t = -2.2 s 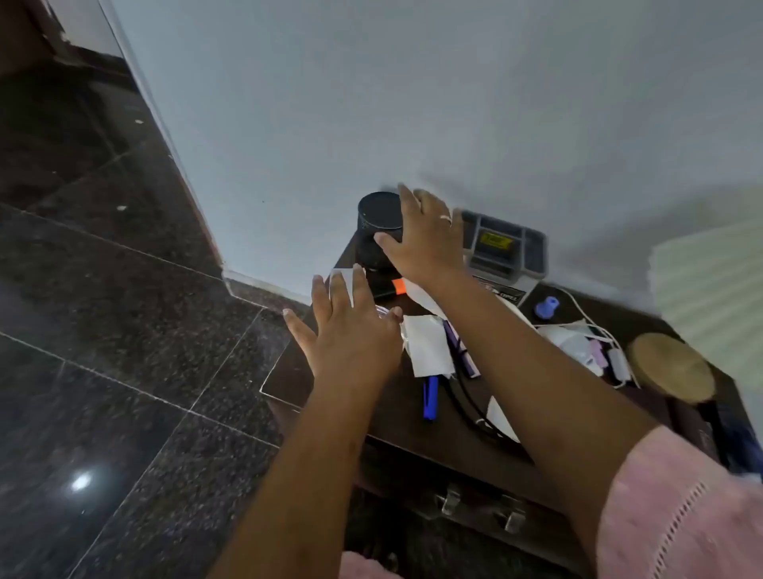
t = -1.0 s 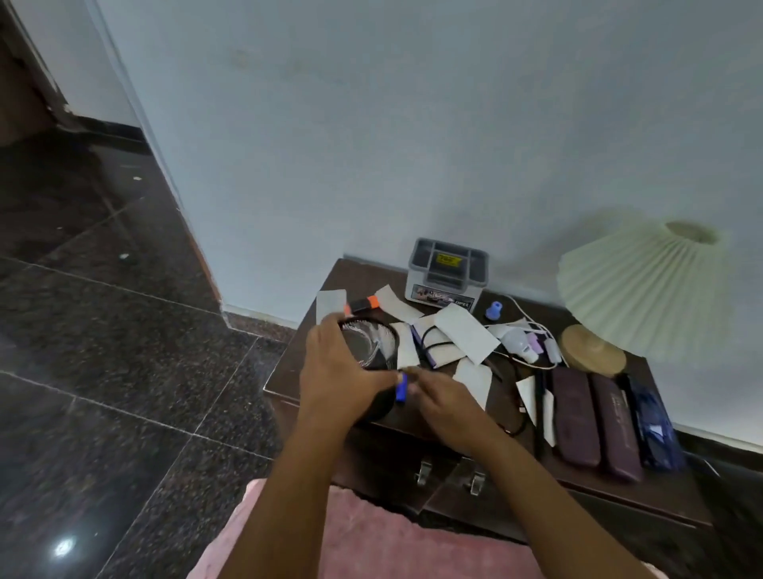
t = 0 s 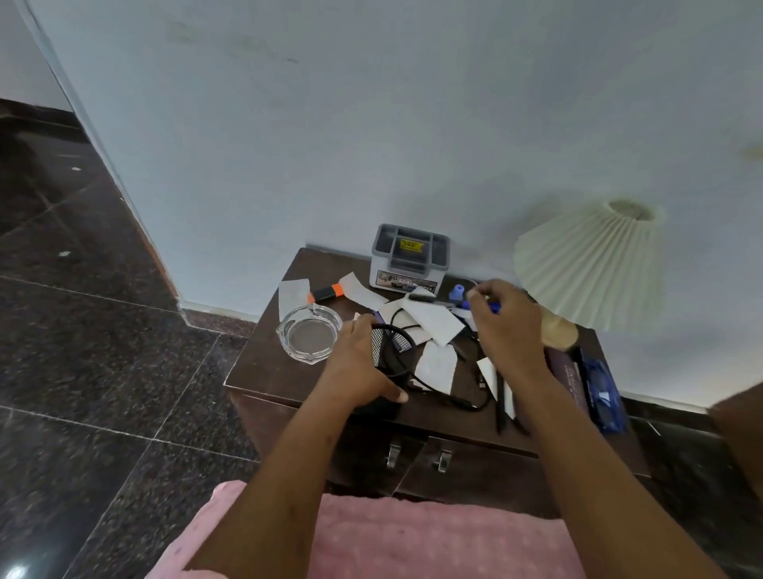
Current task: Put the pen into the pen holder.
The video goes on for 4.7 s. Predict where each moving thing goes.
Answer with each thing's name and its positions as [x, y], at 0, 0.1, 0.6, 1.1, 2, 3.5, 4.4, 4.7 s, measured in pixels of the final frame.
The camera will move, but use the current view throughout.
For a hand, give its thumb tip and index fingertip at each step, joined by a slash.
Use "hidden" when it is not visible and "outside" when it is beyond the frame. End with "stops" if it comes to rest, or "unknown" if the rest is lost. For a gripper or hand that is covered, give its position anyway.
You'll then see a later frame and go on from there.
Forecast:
black mesh pen holder: [387, 368] [398, 370] [415, 369] [417, 372] [412, 373] [491, 387] [468, 398] [449, 405]
blue-capped pen: [459, 303] [467, 300] [431, 348] [433, 354] [409, 337] [483, 342] [466, 351] [446, 354]
dark navy pen: [500, 404] [500, 404] [500, 404] [498, 394] [469, 301] [512, 353] [495, 375] [468, 357]
black pen: [584, 380] [584, 380] [584, 380] [584, 380] [584, 380] hidden [537, 366] [490, 338]
left hand: [406, 397]/[380, 320] [415, 398]/[390, 321] [430, 405]/[410, 320] [429, 407]/[413, 319] [433, 399]/[408, 320] [518, 404]/[483, 324] [497, 421]/[463, 338] [472, 423]/[445, 342]
right hand: [474, 290]/[466, 296] [475, 286]/[472, 292] [495, 324]/[489, 337] [493, 387]/[516, 358] [462, 301]/[453, 299] [587, 366]/[586, 362] [544, 341]/[540, 338] [498, 325]/[521, 279]

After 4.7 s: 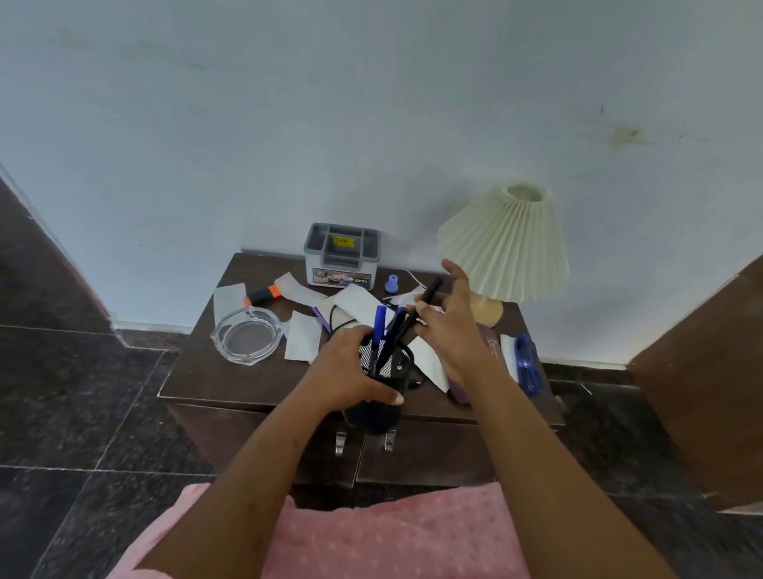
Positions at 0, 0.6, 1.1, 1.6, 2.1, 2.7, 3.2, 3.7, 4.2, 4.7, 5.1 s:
black mesh pen holder: [381, 386] [296, 350] [278, 351] [274, 346] [282, 327] [295, 335] [289, 339] [287, 342] [285, 337] [240, 298] [249, 300]
blue-capped pen: [377, 339] [283, 310] [257, 314] [251, 307] [260, 291] [281, 292] [274, 297] [282, 297] [273, 295] [208, 268] [217, 270]
dark navy pen: [391, 338] [299, 315] [277, 313] [268, 305] [277, 290] [294, 291] [293, 297] [292, 296] [291, 295] [226, 262] [237, 267]
black pen: [411, 319] [293, 308] [268, 311] [263, 303] [272, 286] [295, 288] [289, 292] [296, 293] [286, 291] [215, 260] [226, 264]
orange and black highlighter: [261, 296] [261, 296] [261, 296] [261, 296] [318, 225] [301, 311] [332, 298] [311, 309] [301, 318] [241, 291] [250, 293]
left hand: [401, 398]/[375, 328] [317, 356]/[280, 299] [297, 357]/[253, 308] [294, 338]/[258, 301] [305, 329]/[263, 277] [319, 339]/[280, 278] [316, 339]/[275, 281] [316, 345]/[281, 285] [308, 338]/[271, 281] [269, 293]/[206, 258] [278, 299]/[218, 260]
right hand: [419, 306]/[435, 262] [410, 340]/[399, 331] [328, 309]/[323, 293] [272, 290]/[275, 297] [311, 225]/[308, 210] [300, 297]/[288, 283] [307, 273]/[314, 256] [292, 319]/[286, 300] [315, 287]/[319, 281] [358, 312]/[358, 296] [339, 342]/[346, 317]

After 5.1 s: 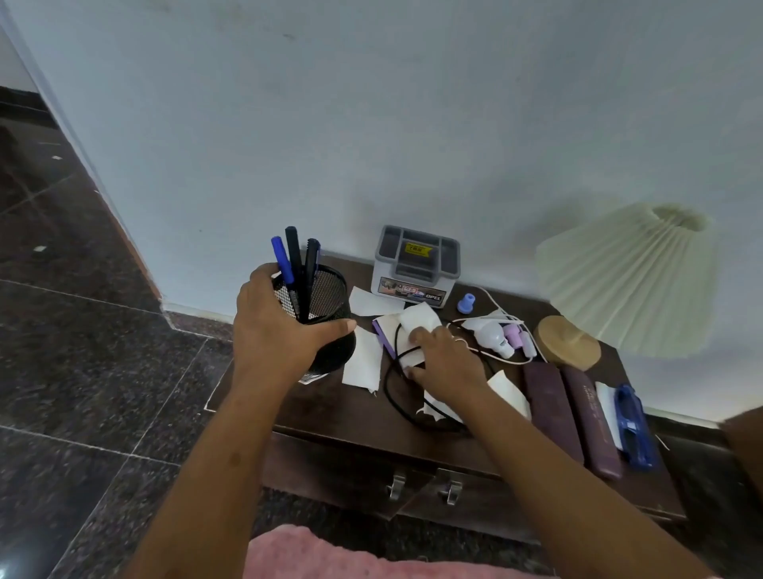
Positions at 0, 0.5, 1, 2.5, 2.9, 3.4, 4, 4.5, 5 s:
black mesh pen holder: [320, 315] [329, 321] [340, 301] [376, 325] [376, 324] [368, 327] [337, 302] [345, 301] [354, 314]
blue-capped pen: [287, 277] [300, 280] [311, 268] [360, 287] [360, 285] [354, 288] [309, 264] [318, 262] [328, 276]
dark navy pen: [310, 275] [322, 279] [332, 266] [378, 291] [376, 291] [374, 292] [335, 264] [346, 263] [354, 278]
black pen: [298, 270] [310, 275] [322, 263] [372, 283] [370, 282] [367, 286] [319, 258] [327, 258] [337, 270]
orange and black highlighter: [318, 305] [332, 307] [344, 310] [364, 335] [362, 335] hidden hidden hidden hidden
grey pen: hidden [445, 337] [445, 337] [442, 311] [459, 302] hidden hidden hidden [423, 202]
white tissue: [421, 325] [439, 317] [491, 315] [436, 369] stops
left hand: [353, 319]/[288, 264] [361, 326]/[300, 268] [370, 313]/[304, 257] [403, 346]/[356, 267] [401, 346]/[358, 266] [393, 342]/[345, 272] [365, 313]/[310, 249] [377, 314]/[326, 254] [383, 330]/[330, 259]
right hand: [405, 367]/[414, 338] [460, 330]/[443, 305] [504, 308]/[501, 292] [453, 315]/[436, 298] [464, 308]/[457, 298] [403, 329]/[390, 316] [367, 341]/[363, 340] [388, 314]/[382, 305] [488, 153]/[463, 169]

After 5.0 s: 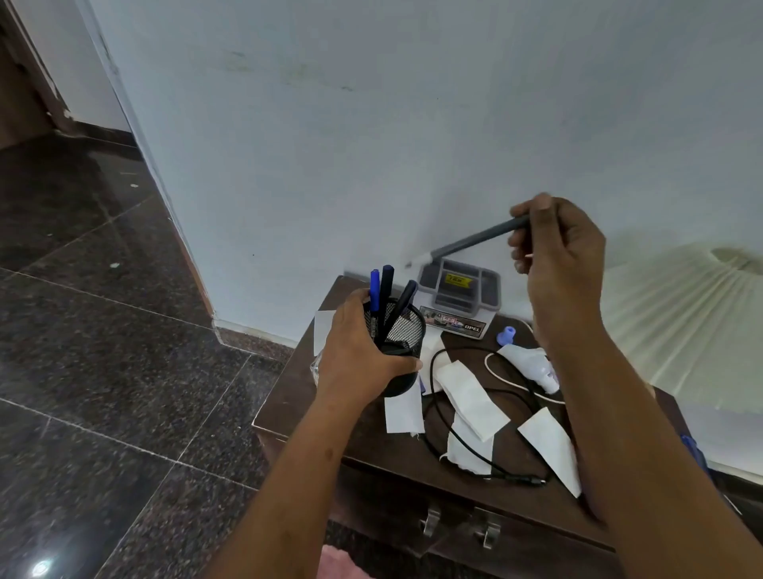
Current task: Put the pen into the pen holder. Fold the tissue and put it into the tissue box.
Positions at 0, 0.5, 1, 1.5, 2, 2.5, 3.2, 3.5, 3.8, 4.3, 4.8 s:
black mesh pen holder: [397, 344] [409, 346] [412, 352] [395, 327] [366, 282] stops
blue-capped pen: [374, 306] [392, 306] [394, 309] [389, 289] [374, 252] [377, 249] [383, 252] stops
dark navy pen: [398, 309] [409, 312] [415, 309] [404, 295] [383, 261] [385, 258] stops
black pen: [384, 301] [403, 301] [405, 302] [399, 285] [381, 251] [384, 248] [391, 249] stops
orange and black highlighter: hidden hidden hidden [381, 340] [363, 294] stops
grey pen: [470, 241] [413, 321] [419, 322] [408, 305] [386, 268] stops
white tissue: [404, 408] [404, 408] [404, 408] [404, 408] [404, 408] [404, 408] [404, 408] [404, 381] [461, 392] [529, 490] [514, 438]
white tissue: [552, 449] [552, 449] [552, 449] [552, 449] [552, 449] [552, 449] [552, 449] [552, 449] [552, 449] [552, 449] [533, 434]
left hand: [424, 360]/[376, 289] [428, 368]/[392, 290] [441, 366]/[400, 294] [417, 344]/[384, 286] [392, 346]/[370, 286] [388, 348]/[363, 296] [365, 411]/[364, 397] [373, 399]/[369, 379] [461, 388]/[456, 372] [512, 461]/[507, 437] [493, 417]/[503, 406]
right hand: [535, 197]/[510, 212] [428, 294]/[424, 295] [422, 294]/[436, 276] [422, 313]/[409, 314] [391, 274]/[388, 270] [387, 274]/[391, 263] [408, 384]/[395, 359] [412, 363]/[405, 353] [467, 365]/[464, 368] [595, 451]/[577, 430] [536, 445]/[535, 417]

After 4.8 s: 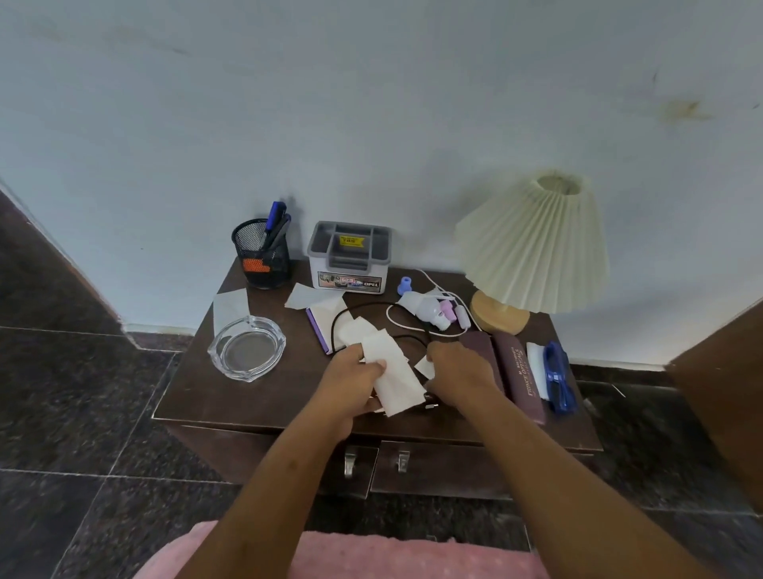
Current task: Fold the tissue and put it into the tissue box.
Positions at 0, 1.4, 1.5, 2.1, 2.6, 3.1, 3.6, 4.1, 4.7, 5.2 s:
white tissue: [392, 374] [388, 365] [388, 362] [366, 361] [312, 345] [317, 348] [326, 351] [330, 351] [310, 336] [297, 328]
white tissue: [427, 368] [393, 358] [393, 356] [372, 356] [320, 339] [325, 344] [334, 348] [338, 347] [320, 333] [309, 324]
white tissue: [356, 333] [356, 333] [356, 333] [356, 333] [356, 333] [380, 339] [389, 344] [376, 290] [306, 326] [301, 321]
white tissue: [372, 390] [372, 390] [372, 390] [372, 390] [372, 390] [372, 390] [372, 390] [372, 390] [372, 390] [385, 370]
left hand: [379, 360]/[389, 348] [367, 339]/[380, 338] [368, 339]/[376, 338] [354, 336]/[360, 331] [296, 326]/[298, 316] [300, 331]/[300, 320] [309, 334]/[308, 324] [314, 335]/[321, 320] [303, 318]/[313, 309] [292, 296]/[306, 286]
right hand: [431, 376]/[430, 353] [386, 324]/[378, 306] [405, 308]/[399, 296] [382, 301]/[368, 315] [371, 372]/[351, 358] [399, 343]/[380, 331] [401, 359]/[406, 328] [387, 291]/[384, 271] [319, 336]/[310, 332] [388, 367]/[405, 340]

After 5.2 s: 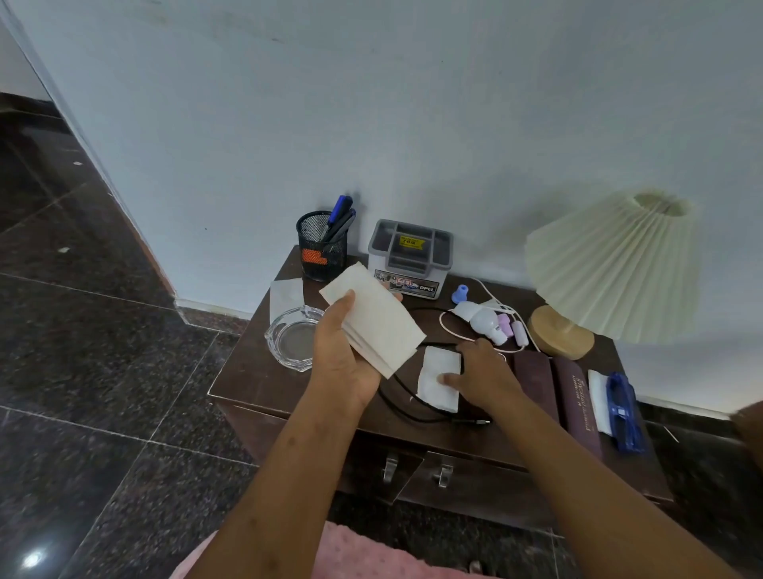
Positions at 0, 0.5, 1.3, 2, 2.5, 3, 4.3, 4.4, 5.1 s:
white tissue: [370, 325] [369, 331] [392, 350] [406, 368] [397, 355] [477, 381] [444, 377] [440, 374] [454, 389]
white tissue: [372, 322] [372, 329] [395, 348] [408, 367] [397, 355] [479, 380] [445, 376] [441, 373] [455, 388]
white tissue: [374, 319] [371, 326] [396, 348] [413, 367] [410, 361] [507, 395] [474, 384] [469, 380] [483, 394]
white tissue: [439, 378] [452, 339] [397, 346] [415, 366] [411, 362] [502, 390] [472, 382] [467, 378] [480, 392]
blue glasses case: [625, 412] [625, 412] [625, 412] [625, 412] [625, 412] [632, 428] [482, 379] [481, 383] [492, 387]
left hand: [361, 291]/[373, 283] [355, 283]/[378, 286] [359, 279]/[416, 291] [397, 290]/[435, 301] [392, 287]/[439, 310] [477, 361]/[493, 344] [451, 360]/[427, 347] [448, 356]/[422, 346] [449, 366]/[436, 354]
right hand: [438, 376]/[457, 350] [454, 339]/[461, 318] [371, 315]/[386, 273] [396, 297]/[380, 282] [389, 354]/[383, 310] [594, 371]/[588, 373] [471, 367]/[483, 360] [464, 364]/[478, 361] [588, 394]/[612, 395]

